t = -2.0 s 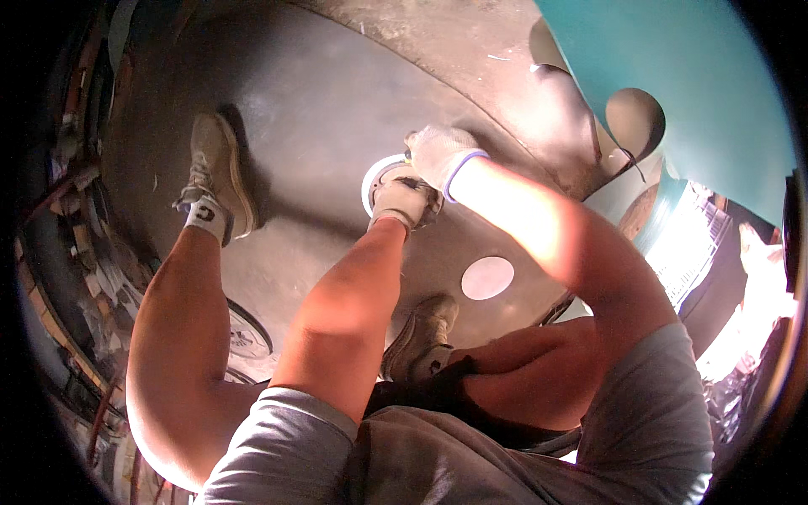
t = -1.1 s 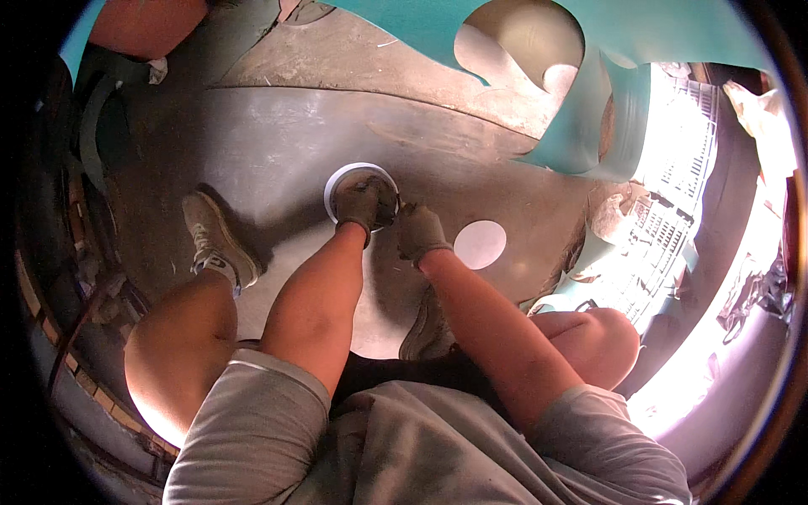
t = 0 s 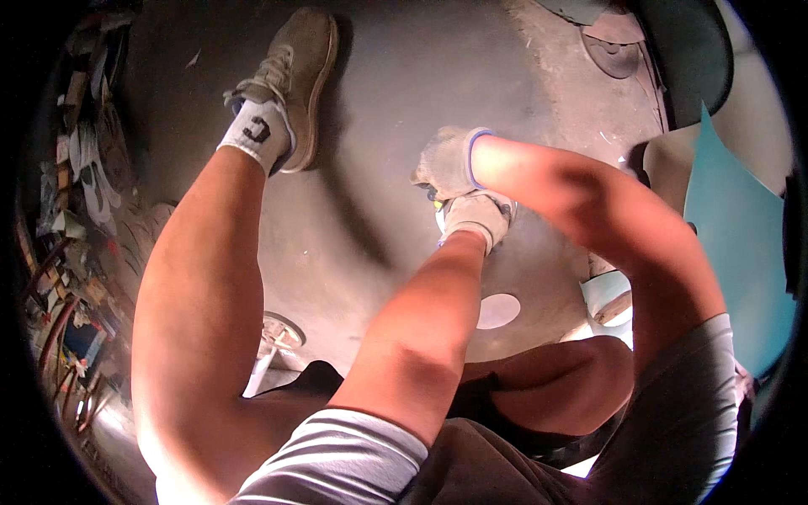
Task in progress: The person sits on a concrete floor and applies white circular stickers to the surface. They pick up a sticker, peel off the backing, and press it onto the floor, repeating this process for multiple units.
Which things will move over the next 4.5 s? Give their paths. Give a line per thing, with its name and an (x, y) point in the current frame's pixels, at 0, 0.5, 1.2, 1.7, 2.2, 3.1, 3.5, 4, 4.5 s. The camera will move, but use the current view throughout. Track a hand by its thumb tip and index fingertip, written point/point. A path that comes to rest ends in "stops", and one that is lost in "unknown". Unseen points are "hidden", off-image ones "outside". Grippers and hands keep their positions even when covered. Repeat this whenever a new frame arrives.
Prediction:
yellow and black utility knife: (437, 203) (462, 192) (494, 178) (505, 202) (491, 231) (422, 216) (395, 178) (419, 263) (444, 350)
left hand: (506, 205)/(493, 196) (502, 209)/(487, 187) (496, 206)/(473, 201) (487, 202)/(469, 193) (474, 196)/(471, 193) (494, 201)/(477, 192) (495, 200)/(479, 191) (481, 189)/(465, 186) (490, 196)/(474, 198)
right hand: (442, 195)/(428, 185) (457, 198)/(456, 194) (509, 187)/(508, 182) (509, 219)/(504, 216) (490, 242)/(478, 240) (413, 216)/(406, 215) (413, 172)/(399, 163) (392, 96)/(388, 100) (446, 361)/(433, 349)

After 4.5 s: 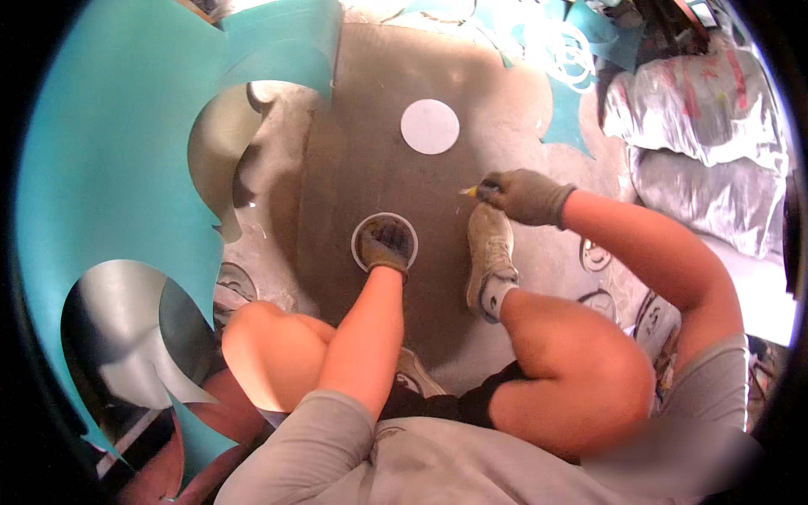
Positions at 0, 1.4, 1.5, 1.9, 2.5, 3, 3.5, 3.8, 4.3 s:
yellow and black utility knife: (477, 192) (413, 198) (406, 201) (395, 212) (392, 209) (388, 223) (482, 139) (439, 183) (399, 220)
round rusty metal template: (385, 241) (385, 241) (385, 241) (385, 241) (385, 241) (385, 241) (386, 244) (398, 259) (414, 295)
thin white ring offcut: (353, 242) (353, 242) (353, 242) (353, 242) (353, 242) (373, 256) (475, 73) hidden hidden
left hand: (368, 229)/(382, 222) (395, 242)/(376, 238) (400, 239)/(377, 233) (397, 250)/(374, 237) (366, 238)/(337, 220) (365, 244)/(349, 229) (371, 233)/(359, 218) (381, 248)/(374, 240) (392, 275)/(382, 231)
right hand: (481, 193)/(488, 192) (419, 213)/(424, 200) (412, 216)/(416, 206) (403, 227)/(404, 223) (404, 223)/(406, 215) (389, 244)/(384, 239) (471, 143)/(466, 147) (433, 194)/(436, 190) (403, 228)/(409, 221)

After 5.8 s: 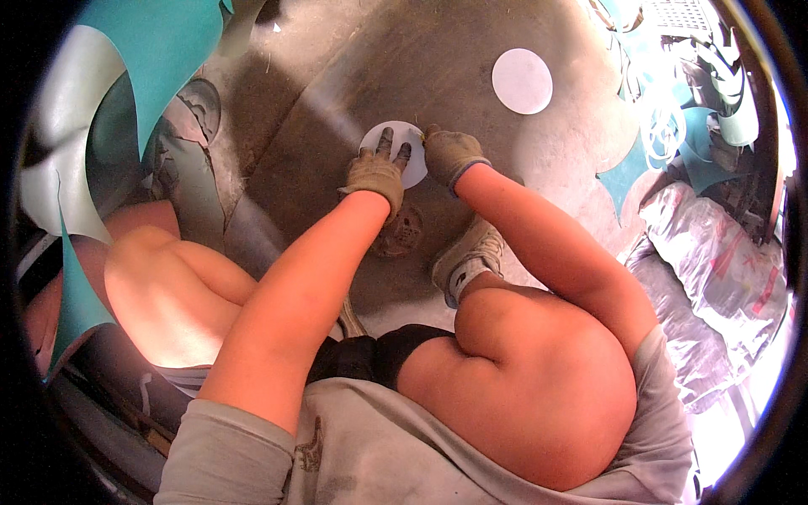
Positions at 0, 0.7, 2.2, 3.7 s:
yellow and black utility knife: (425, 138) (431, 147) (457, 174) (706, 233)
white circular disc: hidden (394, 154) (396, 155) (692, 67)
white circular disc: (521, 81) (521, 81) (521, 81) (609, 78)
right hand: (435, 149)/(436, 149) (433, 161)/(436, 156) (448, 192)/(446, 184) (626, 101)/(626, 105)

